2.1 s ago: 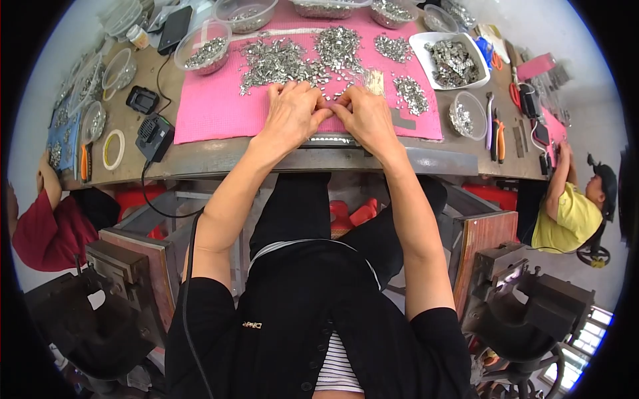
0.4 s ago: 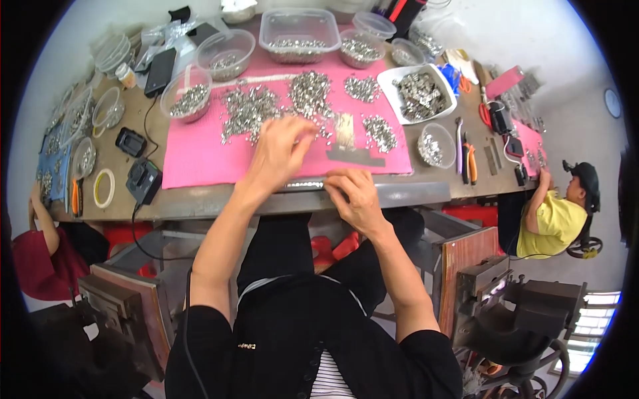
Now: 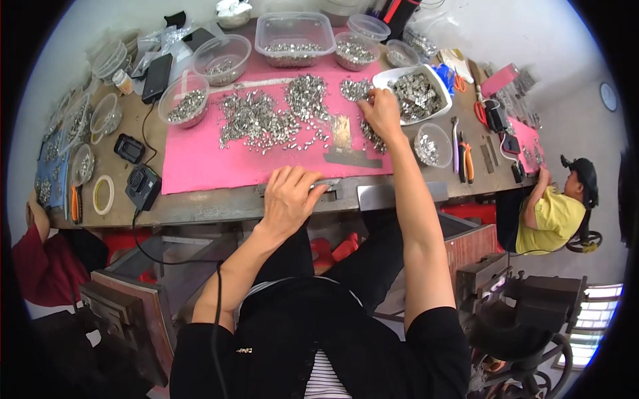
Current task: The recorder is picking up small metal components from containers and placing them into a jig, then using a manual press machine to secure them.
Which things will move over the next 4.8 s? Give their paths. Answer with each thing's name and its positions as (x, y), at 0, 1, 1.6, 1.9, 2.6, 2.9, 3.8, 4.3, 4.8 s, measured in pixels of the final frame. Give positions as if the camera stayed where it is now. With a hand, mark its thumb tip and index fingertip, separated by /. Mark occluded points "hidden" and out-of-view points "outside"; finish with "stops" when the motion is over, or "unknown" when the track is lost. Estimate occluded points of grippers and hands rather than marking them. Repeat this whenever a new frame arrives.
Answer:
left hand: (324, 189)/(318, 176) (311, 191)/(313, 176) (310, 193)/(314, 175) (310, 193)/(314, 176) (315, 172)/(316, 160) (335, 150)/(334, 146) (333, 149)/(332, 143) (335, 152)/(342, 143) (312, 179)/(311, 169)
right hand: (362, 100)/(369, 95) (327, 161)/(325, 157) (336, 170)/(337, 166) (331, 182)/(333, 177) (335, 186)/(334, 181) (361, 161)/(360, 154) (356, 159)/(359, 155) (340, 177)/(343, 175) (331, 181)/(334, 178)

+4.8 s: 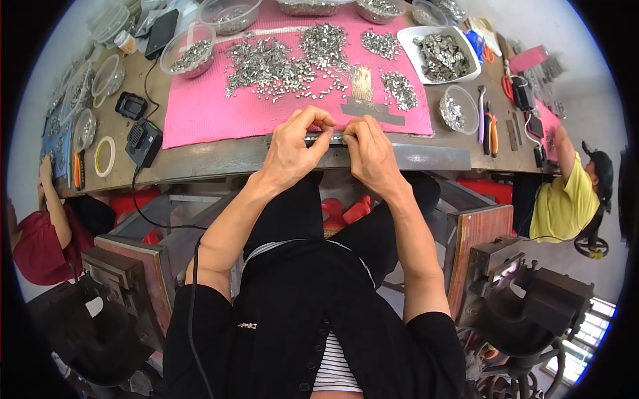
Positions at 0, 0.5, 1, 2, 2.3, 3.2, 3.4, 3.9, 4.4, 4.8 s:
left hand: (327, 132)/(327, 121) (328, 135)/(328, 119) (327, 144)/(344, 132) (317, 144)/(325, 130) (318, 145)/(326, 130) (342, 124)/(338, 123) (345, 125)/(342, 124) (343, 123)/(341, 124) (341, 124)/(338, 123) (338, 131)/(337, 124)
right hand: (347, 136)/(351, 132) (360, 135)/(359, 128) (367, 131)/(367, 125) (355, 123)/(358, 119) (348, 131)/(351, 130) (354, 118)/(356, 115) (355, 118)/(355, 117) (352, 117)/(352, 116) (361, 111)/(363, 102) (351, 122)/(355, 120)

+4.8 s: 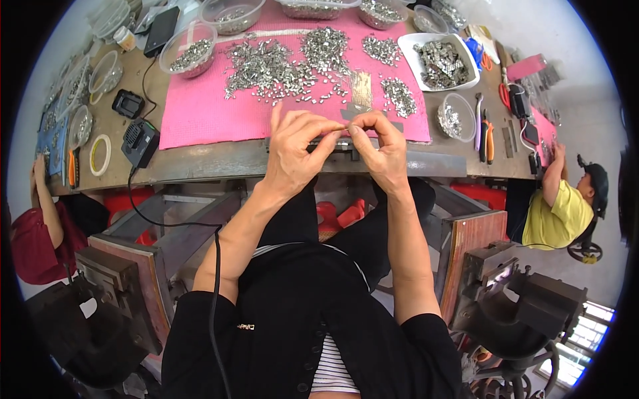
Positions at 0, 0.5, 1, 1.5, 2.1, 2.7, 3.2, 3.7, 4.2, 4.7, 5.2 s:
long steel jig with hinged bar: (319, 146) (319, 146) (319, 149) (310, 144) (469, 237) (488, 271) (492, 277) (490, 275) stops
silver metal link band: (328, 145) (328, 145) (318, 147) (310, 140) (478, 241) hidden hidden hidden hidden hidden hidden
left hand: (337, 137)/(336, 130) (318, 152)/(318, 134) (320, 154)/(320, 138) (282, 154)/(270, 129) (456, 213)/(471, 195) (499, 253)/(505, 255) (473, 289)/(495, 264) (466, 294)/(496, 265) (471, 293)/(499, 268) stops
right hand: (351, 129)/(355, 127) (343, 144)/(348, 140) (342, 150)/(345, 146) (354, 165)/(355, 130) (459, 271)/(476, 268) (465, 271)/(473, 289) outside outside outside outside outside

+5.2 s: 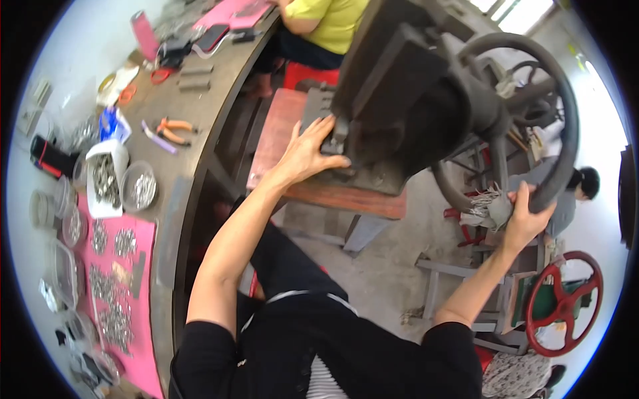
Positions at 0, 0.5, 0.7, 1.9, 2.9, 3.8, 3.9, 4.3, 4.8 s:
long steel jig with hinged bar: (332, 137) (329, 145) (340, 153) (157, 300) (157, 315) (159, 307) (159, 307) (156, 313) (156, 313)
black press handwheel: (506, 125) (509, 129) (512, 126) (336, 320) stops
left hand: (344, 173)/(330, 124) (329, 127)/(333, 103) (329, 157)/(332, 137) (161, 318)/(151, 316) (165, 373)/(158, 365) (167, 320)/(143, 323) (166, 321)/(144, 324) (133, 281)/(132, 280) (141, 256)/(141, 252)
right hand: (526, 181)/(536, 181) (557, 92)/(566, 77) (563, 96)/(567, 82) (162, 282)/(151, 279) (168, 291)/(148, 280) (156, 289)/(149, 293) (146, 285)/(139, 288) (135, 234)/(130, 235) (149, 239)/(144, 241)

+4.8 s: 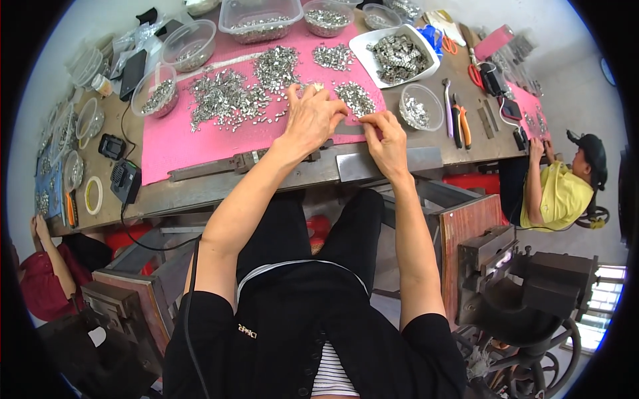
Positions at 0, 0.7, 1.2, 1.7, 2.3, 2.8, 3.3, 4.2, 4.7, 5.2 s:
left hand: (339, 116)/(342, 114) (325, 114)/(323, 110) (292, 150)/(291, 145) (287, 145)/(291, 138) (290, 143)/(286, 135) (276, 146)/(274, 141) (254, 144)/(254, 139) (244, 137)/(239, 117) (226, 140)/(224, 137) (240, 137)/(236, 134)
right hand: (365, 123)/(362, 118) (358, 125)/(359, 121) (356, 124)/(358, 121) (306, 151)/(306, 145) (351, 115)/(354, 112) (300, 151)/(301, 145) (304, 150)/(305, 142) (259, 128)/(247, 114) (269, 131)/(263, 128) (260, 132)/(257, 127)

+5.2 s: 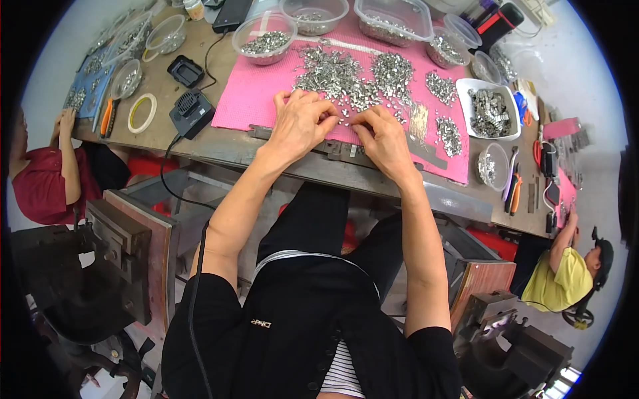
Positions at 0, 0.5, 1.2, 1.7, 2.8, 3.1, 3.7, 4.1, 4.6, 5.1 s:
left hand: (333, 122)/(330, 117) (331, 118)/(331, 116) (355, 152)/(355, 145) (326, 115)/(326, 111) (361, 152)/(362, 146) (362, 154)/(364, 147) (333, 119)/(333, 114) (334, 118)/(333, 115) (325, 119)/(322, 115) (327, 117)/(324, 113)
right hand: (356, 126)/(355, 120) (349, 124)/(352, 120) (368, 156)/(371, 149) (356, 127)/(356, 121) (376, 160)/(377, 153) (381, 152)/(381, 147) (349, 115)/(355, 113) (381, 152)/(386, 150) (377, 154)/(379, 150) (348, 112)/(350, 107)

